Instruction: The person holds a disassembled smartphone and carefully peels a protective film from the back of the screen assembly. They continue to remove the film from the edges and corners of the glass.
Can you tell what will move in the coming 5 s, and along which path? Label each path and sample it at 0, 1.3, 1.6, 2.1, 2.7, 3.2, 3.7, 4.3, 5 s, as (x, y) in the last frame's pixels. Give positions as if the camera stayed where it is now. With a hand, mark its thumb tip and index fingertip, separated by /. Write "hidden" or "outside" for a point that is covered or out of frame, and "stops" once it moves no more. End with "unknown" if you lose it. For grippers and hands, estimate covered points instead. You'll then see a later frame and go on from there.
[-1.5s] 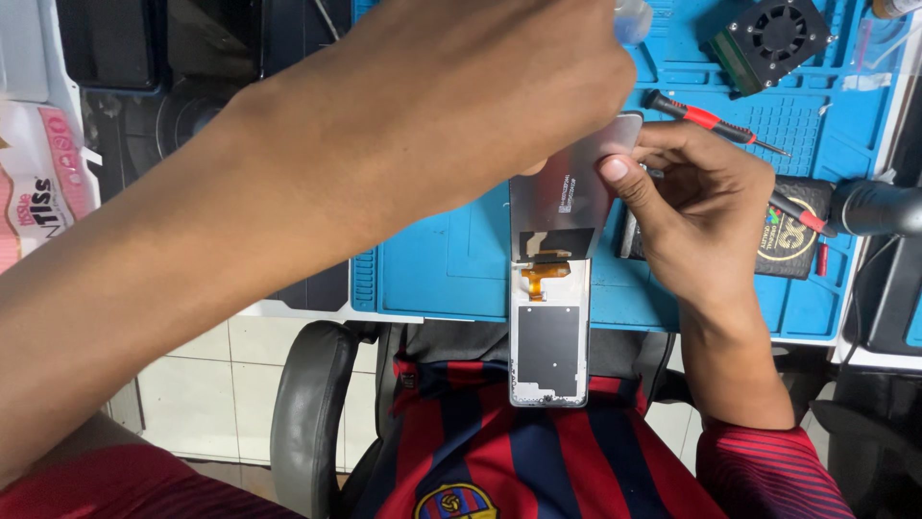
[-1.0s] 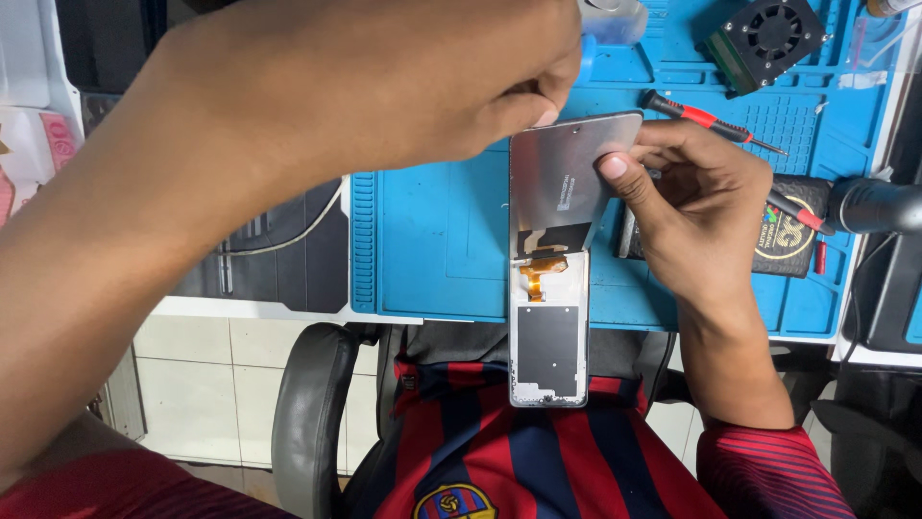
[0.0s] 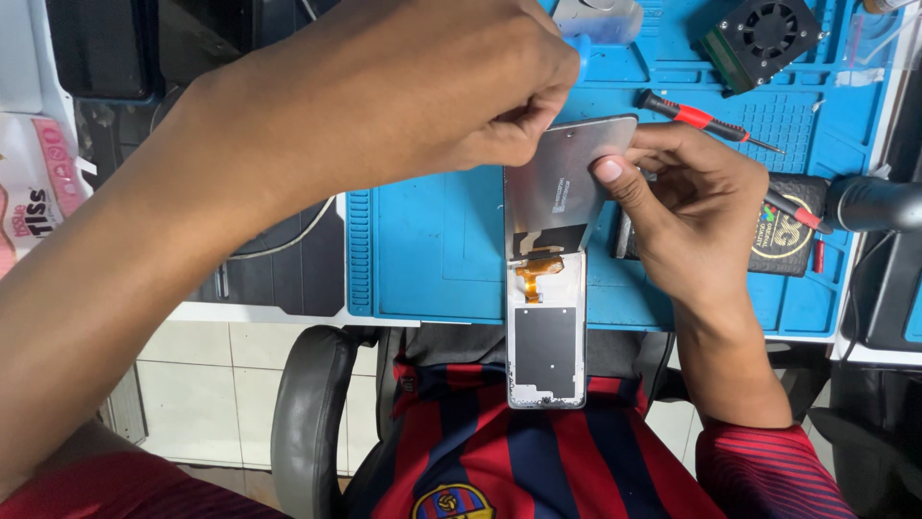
left hand: (525, 127)/(499, 116) (531, 120)/(502, 104) (504, 139)/(457, 111) (491, 128)/(468, 105) (517, 118)/(490, 110) (523, 113)/(493, 104) (477, 40)/(488, 18) (470, 99)/(435, 97) (504, 101)/(485, 93)

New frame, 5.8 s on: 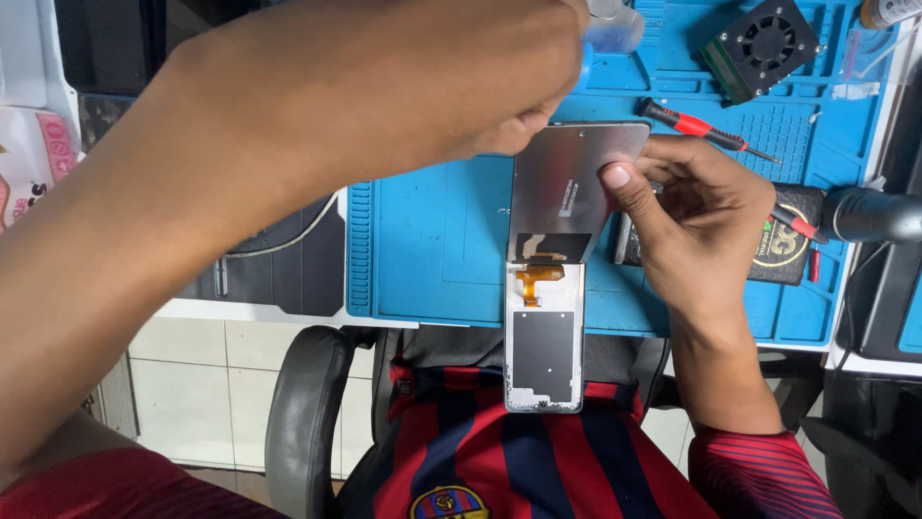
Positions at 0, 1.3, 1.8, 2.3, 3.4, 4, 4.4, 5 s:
left hand: (506, 109)/(477, 105) (513, 107)/(493, 84) (530, 82)/(512, 73) (531, 116)/(496, 121) (515, 134)/(529, 108) (515, 140)/(507, 115) (510, 143)/(501, 128) (527, 123)/(526, 113)

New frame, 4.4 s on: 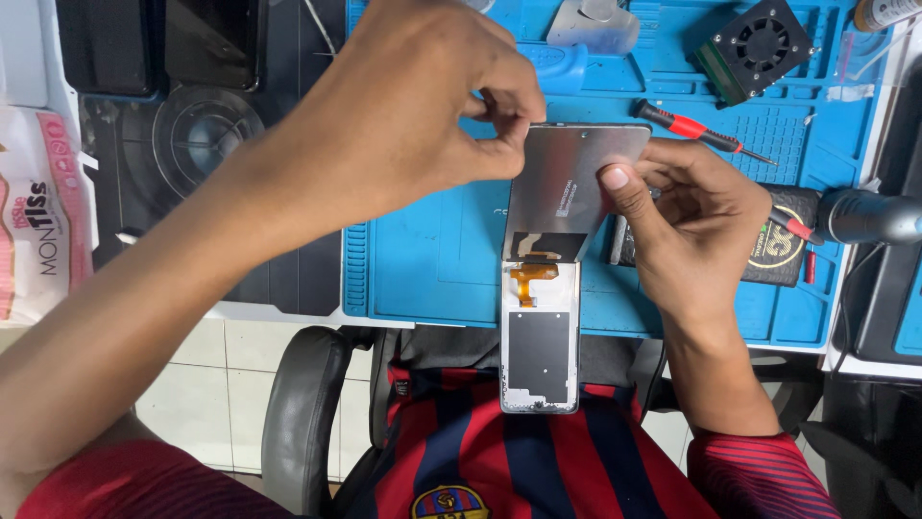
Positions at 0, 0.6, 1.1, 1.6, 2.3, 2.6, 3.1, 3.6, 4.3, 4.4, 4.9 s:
left hand: (512, 146)/(503, 132) (528, 126)/(528, 117) (535, 117)/(528, 121) (513, 117)/(506, 110) (497, 164)/(463, 166) (486, 121)/(476, 114) (513, 125)/(522, 115) (513, 137)/(520, 121) (509, 126)/(517, 119) (511, 124)/(519, 117) (480, 88)/(473, 130)

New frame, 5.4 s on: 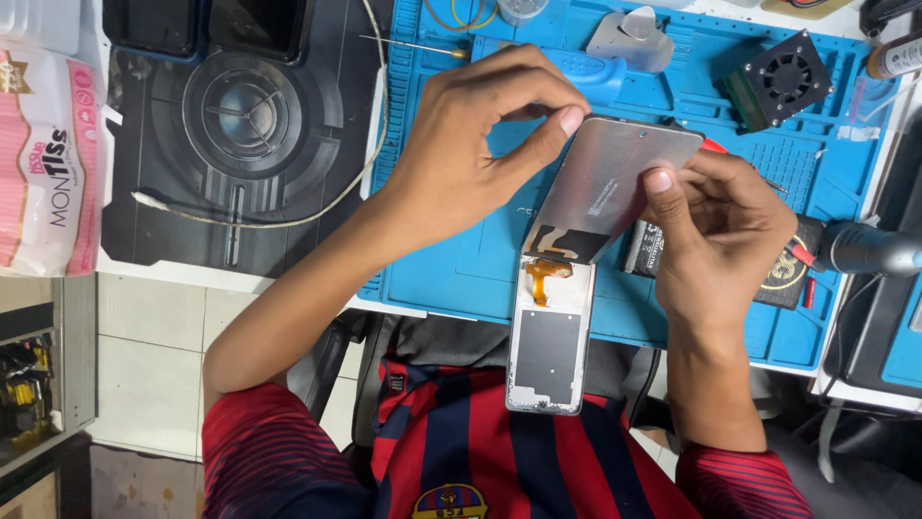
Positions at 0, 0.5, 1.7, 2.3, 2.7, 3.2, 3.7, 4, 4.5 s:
silver-backed phone screen assembly: (605, 187) (605, 188) (591, 176) (596, 180) (606, 181) (607, 180) (604, 180) (603, 176) (598, 177)
left hand: (573, 120)/(577, 115) (572, 128)/(566, 118) (559, 122)/(566, 100) (567, 111)/(580, 101) (573, 113)/(579, 100) (576, 139)/(587, 104) (573, 136)/(583, 103) (566, 102)/(577, 85) (574, 106)/(572, 97)
right hand: (658, 172)/(664, 164) (654, 172)/(668, 162) (601, 136)/(616, 131) (620, 150)/(636, 148) (620, 156)/(645, 125) (623, 154)/(643, 129) (626, 143)/(636, 135) (620, 130)/(632, 113) (608, 134)/(624, 110)

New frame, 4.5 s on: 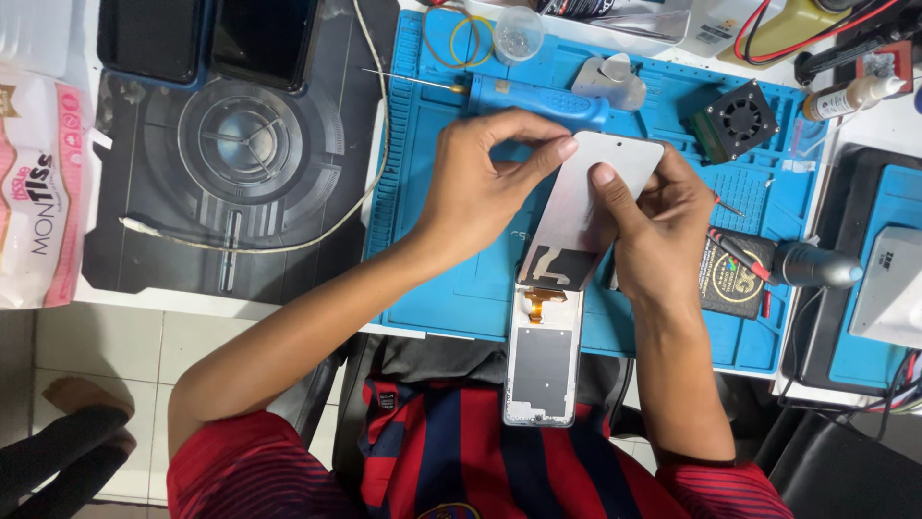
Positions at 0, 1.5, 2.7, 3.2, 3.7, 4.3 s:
black smartphone: (262, 40) (262, 40) (283, 20) (249, 20) (257, 180) (255, 160)
phone with pale case: hidden hidden hidden (268, 56) (268, 56) (291, 24)
left hand: (570, 147)/(565, 139) (563, 140)/(566, 134) (323, 52)/outside (283, 54)/outside (294, 231)/(188, 182) (321, 47)/outside

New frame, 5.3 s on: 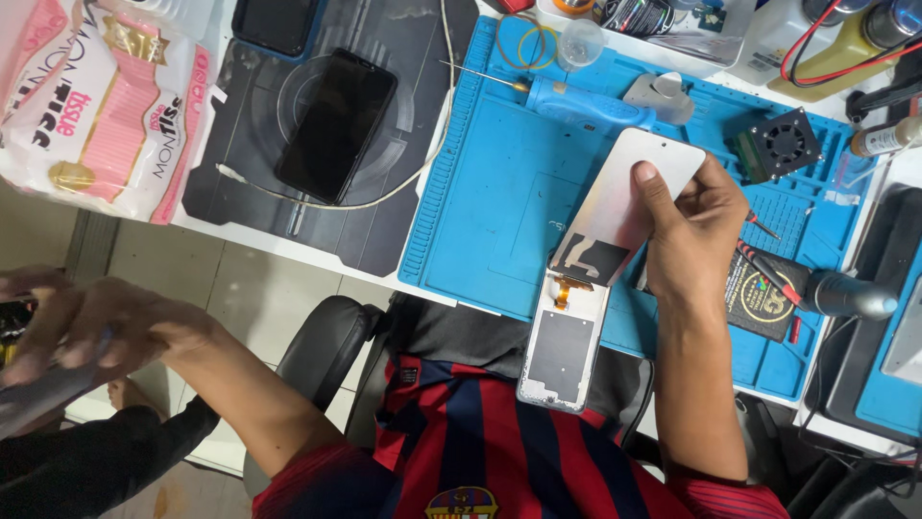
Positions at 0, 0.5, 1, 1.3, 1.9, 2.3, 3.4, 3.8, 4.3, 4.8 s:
left hand: (13, 412)/outside (503, 165)/(511, 158) (616, 154)/(616, 149) (620, 153)/(616, 151) (613, 153)/(612, 152) (589, 152)/(582, 159) (616, 148)/(616, 148) (610, 161)/(616, 149) (599, 134)/(588, 148) (612, 142)/(615, 135)

